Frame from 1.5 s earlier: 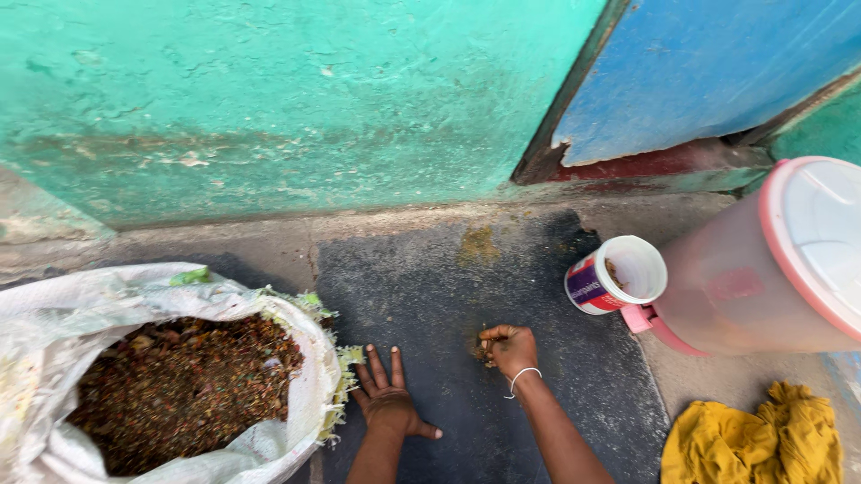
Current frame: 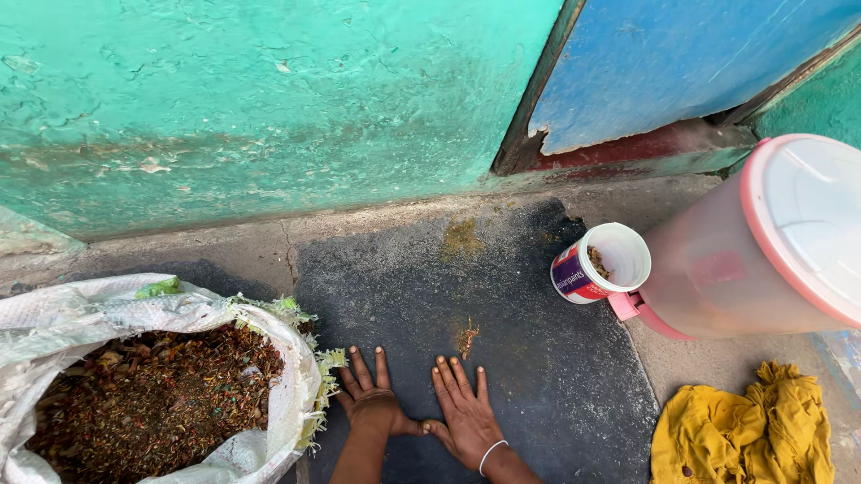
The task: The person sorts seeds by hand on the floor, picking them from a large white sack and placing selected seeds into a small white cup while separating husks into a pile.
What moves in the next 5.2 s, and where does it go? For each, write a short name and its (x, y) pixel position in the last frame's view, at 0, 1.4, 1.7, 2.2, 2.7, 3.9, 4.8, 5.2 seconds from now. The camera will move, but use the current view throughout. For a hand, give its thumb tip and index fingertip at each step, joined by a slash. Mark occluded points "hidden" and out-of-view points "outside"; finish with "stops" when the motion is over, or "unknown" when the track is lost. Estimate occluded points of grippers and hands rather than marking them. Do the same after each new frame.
small clump of brown seeds and husks: (465, 339) (472, 335) (470, 337) (469, 334) (447, 339) (471, 339) hidden hidden
right hand: (424, 420)/(440, 364) (475, 354)/(472, 337) (478, 359)/(470, 348) (478, 359)/(470, 349) (448, 330)/(443, 325) (448, 369)/(489, 339) (441, 381)/(455, 327) (451, 358)/(473, 318)

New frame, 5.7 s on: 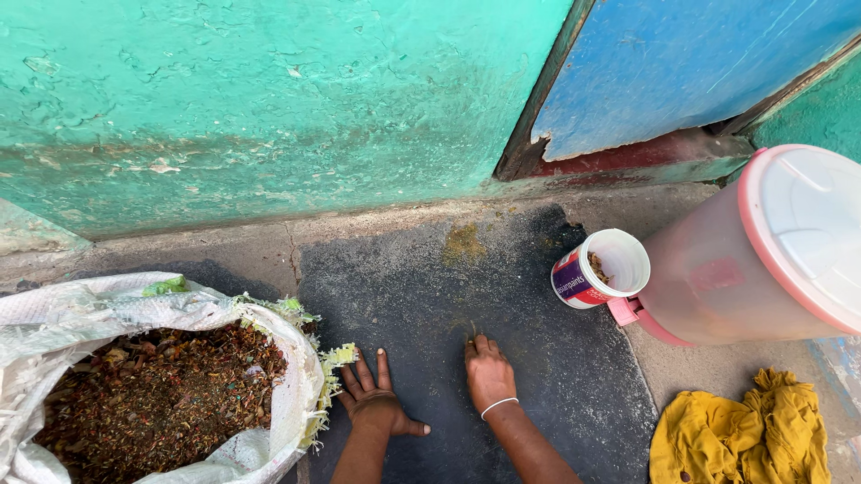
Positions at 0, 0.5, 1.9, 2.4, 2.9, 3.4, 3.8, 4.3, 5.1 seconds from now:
right hand: (478, 360)/(471, 342) (477, 369)/(470, 349) (459, 384)/(499, 354) (432, 398)/(455, 348) (443, 386)/(457, 333) (461, 359)/(470, 327) (475, 360)/(470, 347) (477, 366)/(469, 352) (213, 407)/(195, 395)

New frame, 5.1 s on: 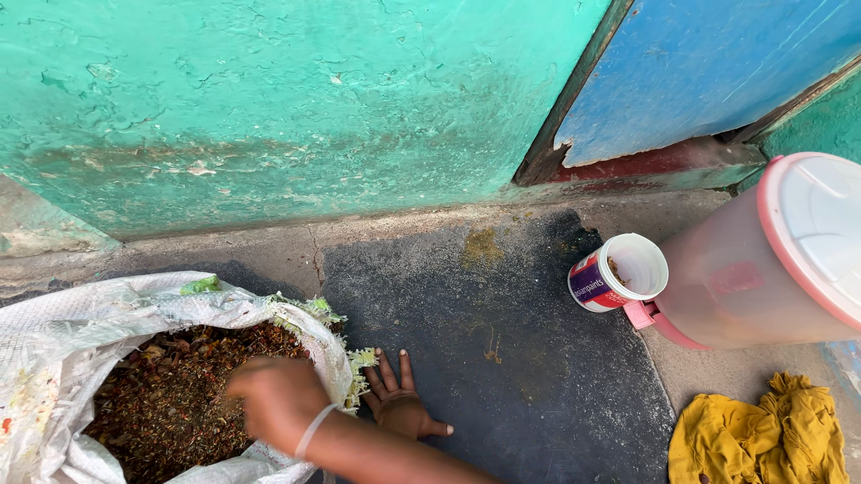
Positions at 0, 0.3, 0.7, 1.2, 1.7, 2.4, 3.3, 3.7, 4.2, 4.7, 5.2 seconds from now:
right hand: (249, 408)/(233, 396) (269, 411)/(270, 371) (481, 404)/(518, 370) (458, 409)/(483, 361) (464, 392)/(479, 341) (492, 381)/(494, 343) (493, 370)/(484, 357) (370, 365)/(363, 358) (330, 392)/(341, 353) (468, 398)/(506, 367) (478, 409)/(478, 372)

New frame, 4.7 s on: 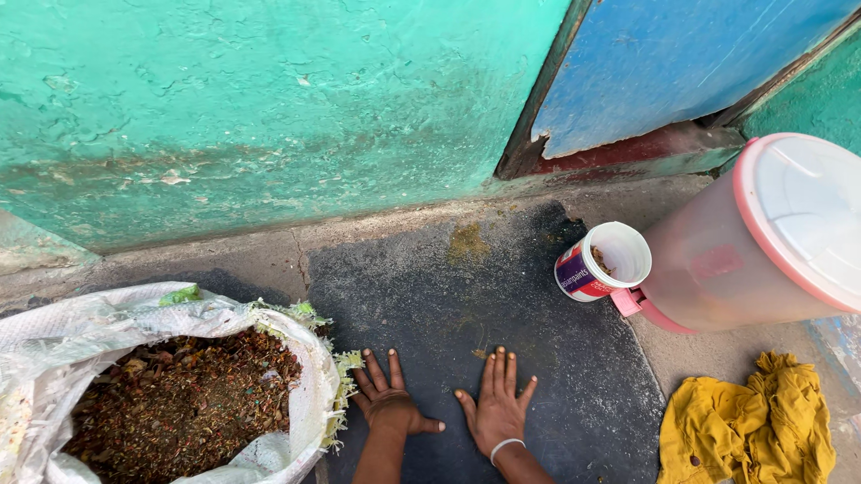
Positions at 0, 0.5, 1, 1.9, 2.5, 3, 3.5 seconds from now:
small clump of brown seeds and husks: (480, 354) (480, 354) (481, 352) (484, 350) (479, 345) (426, 312) hidden
left hand: (441, 430)/(385, 350) (441, 432)/(386, 352) (443, 430)/(388, 350) (442, 432)/(387, 352) (443, 430)/(391, 354) (446, 445)/(421, 391) (70, 465)/outside
right hand: (459, 391)/(495, 358) (468, 402)/(467, 365) (459, 400)/(465, 354) (488, 367)/(480, 353) (486, 362)/(476, 355) (416, 319)/(412, 313) (321, 366)/(346, 323)

